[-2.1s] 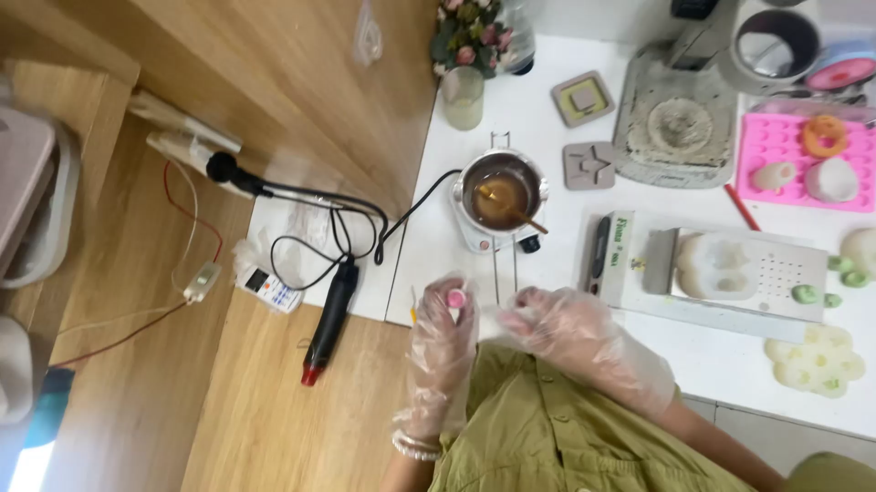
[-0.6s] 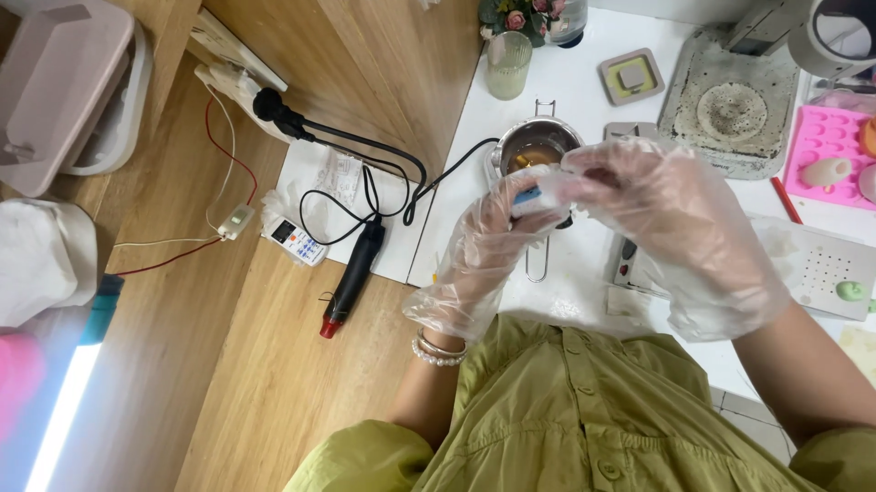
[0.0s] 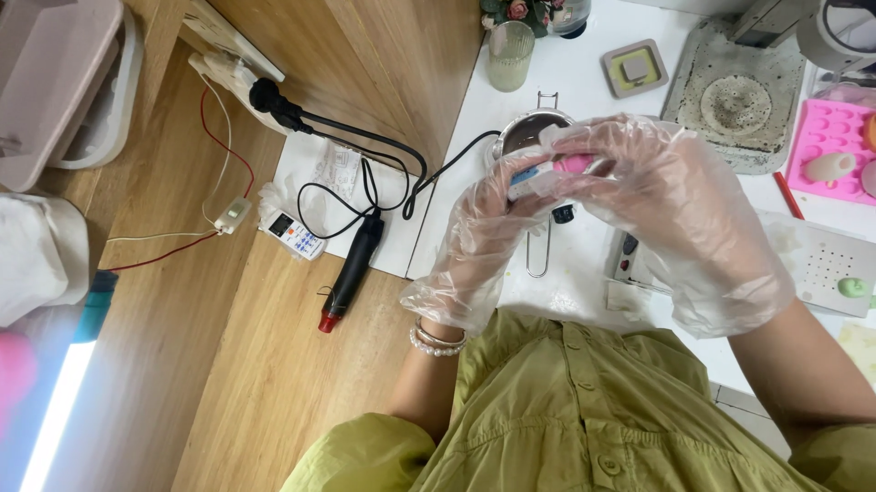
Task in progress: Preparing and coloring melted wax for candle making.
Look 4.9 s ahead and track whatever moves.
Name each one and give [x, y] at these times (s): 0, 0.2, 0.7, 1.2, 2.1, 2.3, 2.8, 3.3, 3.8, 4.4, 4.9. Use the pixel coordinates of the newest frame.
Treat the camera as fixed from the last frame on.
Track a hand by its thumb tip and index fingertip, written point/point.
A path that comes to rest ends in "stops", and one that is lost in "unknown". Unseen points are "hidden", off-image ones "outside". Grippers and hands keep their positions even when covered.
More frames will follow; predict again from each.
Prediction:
small white dye bottle with pink neck: [538, 178] [538, 182] [518, 207] [470, 213] [470, 213] [472, 209] [485, 167] [498, 152] [519, 107] [538, 92] [539, 90]
small pink bottle cap: [580, 164] [576, 187] [568, 225] [563, 249] stops
long gold spoon: [554, 163] [554, 163] [554, 163] [554, 163] hidden hidden [593, 134] [605, 136] [634, 110] [638, 101] [643, 97]
left hand: [555, 193]/[542, 153] [558, 202]/[543, 162] [535, 220]/[527, 186] [488, 222]/[478, 197] [491, 222]/[478, 196] [491, 222]/[481, 194] [503, 187]/[495, 153] [511, 166]/[499, 136] [529, 130]/[522, 82] [533, 116]/[543, 70] [546, 117]/[543, 65]
right hand: [572, 181]/[553, 155] [571, 178]/[558, 163] [577, 238]/[584, 257] [586, 239]/[585, 234] [538, 140]/[548, 149] [537, 145]/[547, 158] [614, 135]/[603, 141] [679, 112]/[659, 124] [732, 82]/[701, 98] [745, 68]/[715, 94] [750, 67]/[725, 89]

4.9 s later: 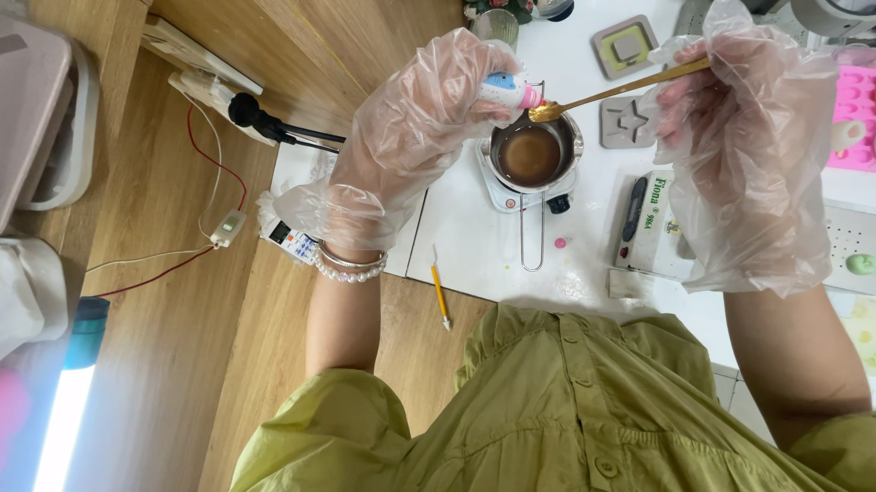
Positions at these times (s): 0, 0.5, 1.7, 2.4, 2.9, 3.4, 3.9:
small white dye bottle with pink neck: [505, 90] [508, 89] [507, 88] [479, 82] [398, 203] [392, 219] [380, 215]
long gold spoon: [619, 90] [626, 88] [628, 87] [629, 95] [557, 145] [555, 154] [558, 158]
left hand: [514, 117]/[505, 66] [516, 114]/[508, 62] [518, 116]/[508, 64] [503, 113]/[490, 65] [410, 204]/[402, 182] [402, 218]/[388, 200] [375, 202]/[390, 201]
right hand: [728, 53]/[704, 77] [738, 52]/[713, 77] [748, 50]/[714, 80] [736, 64]/[705, 92] [598, 119]/[587, 129] [590, 127]/[584, 133] [590, 129]/[587, 138]

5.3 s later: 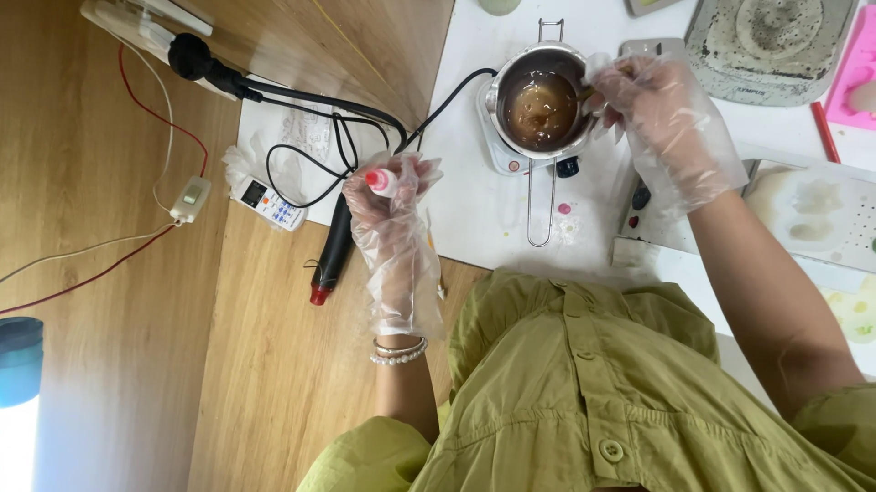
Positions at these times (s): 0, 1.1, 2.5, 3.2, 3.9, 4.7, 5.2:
small white dye bottle with pink neck: [383, 182] [448, 203] [443, 205] [448, 198] stops
long gold spoon: [575, 109] [580, 94] [579, 86] [584, 81] [586, 86] [574, 90] [577, 98]
left hand: [410, 173]/[386, 156] [460, 201]/[454, 199] [452, 226]/[415, 203] [432, 231]/[381, 214] [567, 224]/[519, 184] [561, 203]/[562, 196] [562, 192]/[564, 192]
right hand: [602, 72]/[595, 87] [609, 63]/[599, 76] [599, 61]/[593, 73] [607, 60]/[600, 74] [606, 62]/[595, 70] [602, 89]/[612, 98] [610, 93]/[619, 98]

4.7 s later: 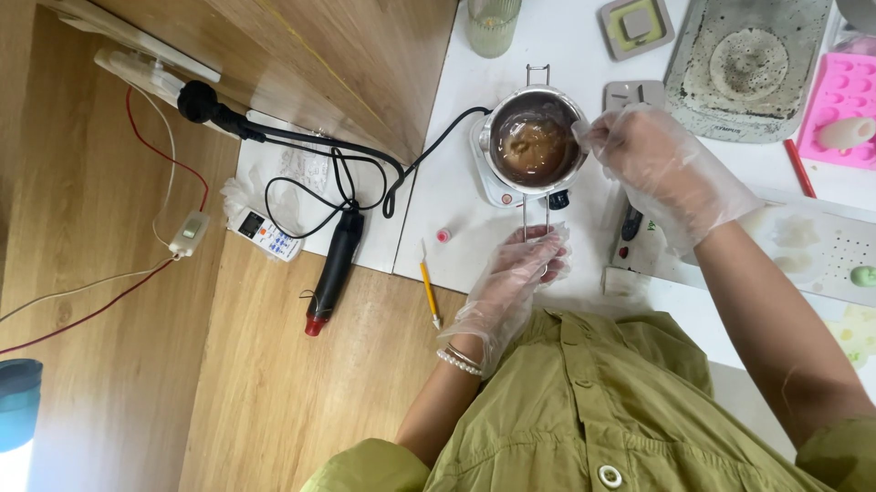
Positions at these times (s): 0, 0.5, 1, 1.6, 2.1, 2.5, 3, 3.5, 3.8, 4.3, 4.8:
right hand: [587, 134]/[597, 142] [595, 138]/[603, 142] [588, 131]/[609, 142] [582, 141]/[616, 159] stops

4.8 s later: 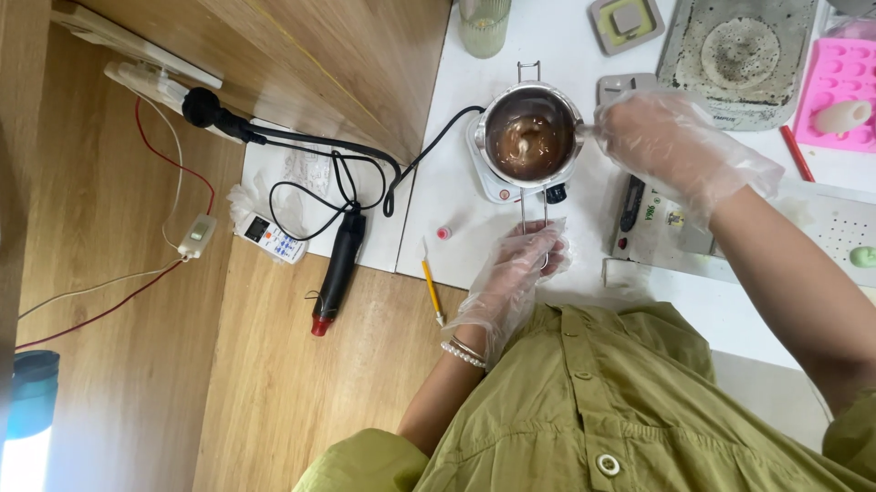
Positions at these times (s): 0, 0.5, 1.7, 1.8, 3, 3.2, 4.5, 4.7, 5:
long gold spoon: [561, 130] [559, 129] [560, 144] [566, 124] [560, 151] [558, 139] [564, 132] [568, 139] [562, 124]
right hand: [590, 137]/[616, 152] [584, 139]/[619, 152] [576, 144]/[613, 164] [583, 133]/[617, 151] [572, 145]/[617, 158] [571, 142]/[616, 158] stops

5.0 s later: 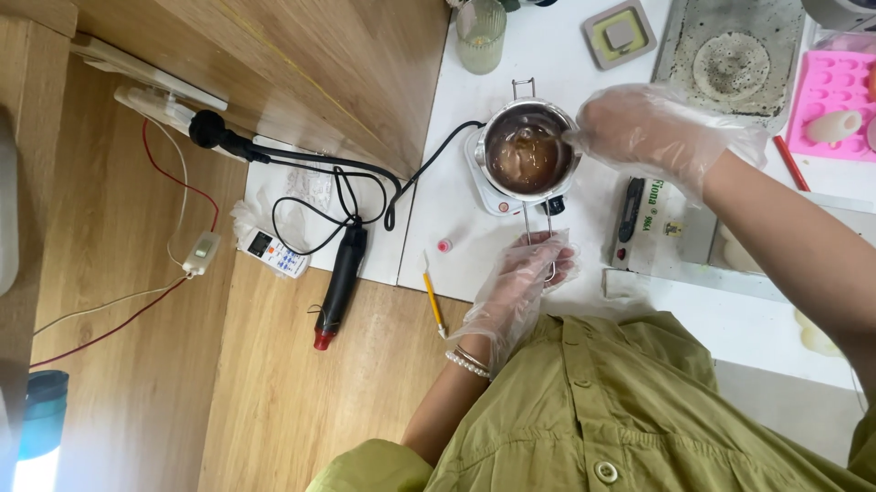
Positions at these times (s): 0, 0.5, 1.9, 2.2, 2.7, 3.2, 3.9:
long gold spoon: [554, 133] [552, 149] [550, 172] [547, 169] [529, 168] [548, 170] [541, 173]
left hand: [554, 241]/[558, 238] [555, 243]/[558, 238] [563, 222]/[566, 237] [560, 224]/[559, 237] stops
right hand: [564, 144]/[609, 152] [563, 149]/[616, 159] [569, 177]/[605, 205] [570, 178]/[585, 199] [550, 190]/[580, 214] [555, 169]/[580, 209] [554, 167]/[585, 203]

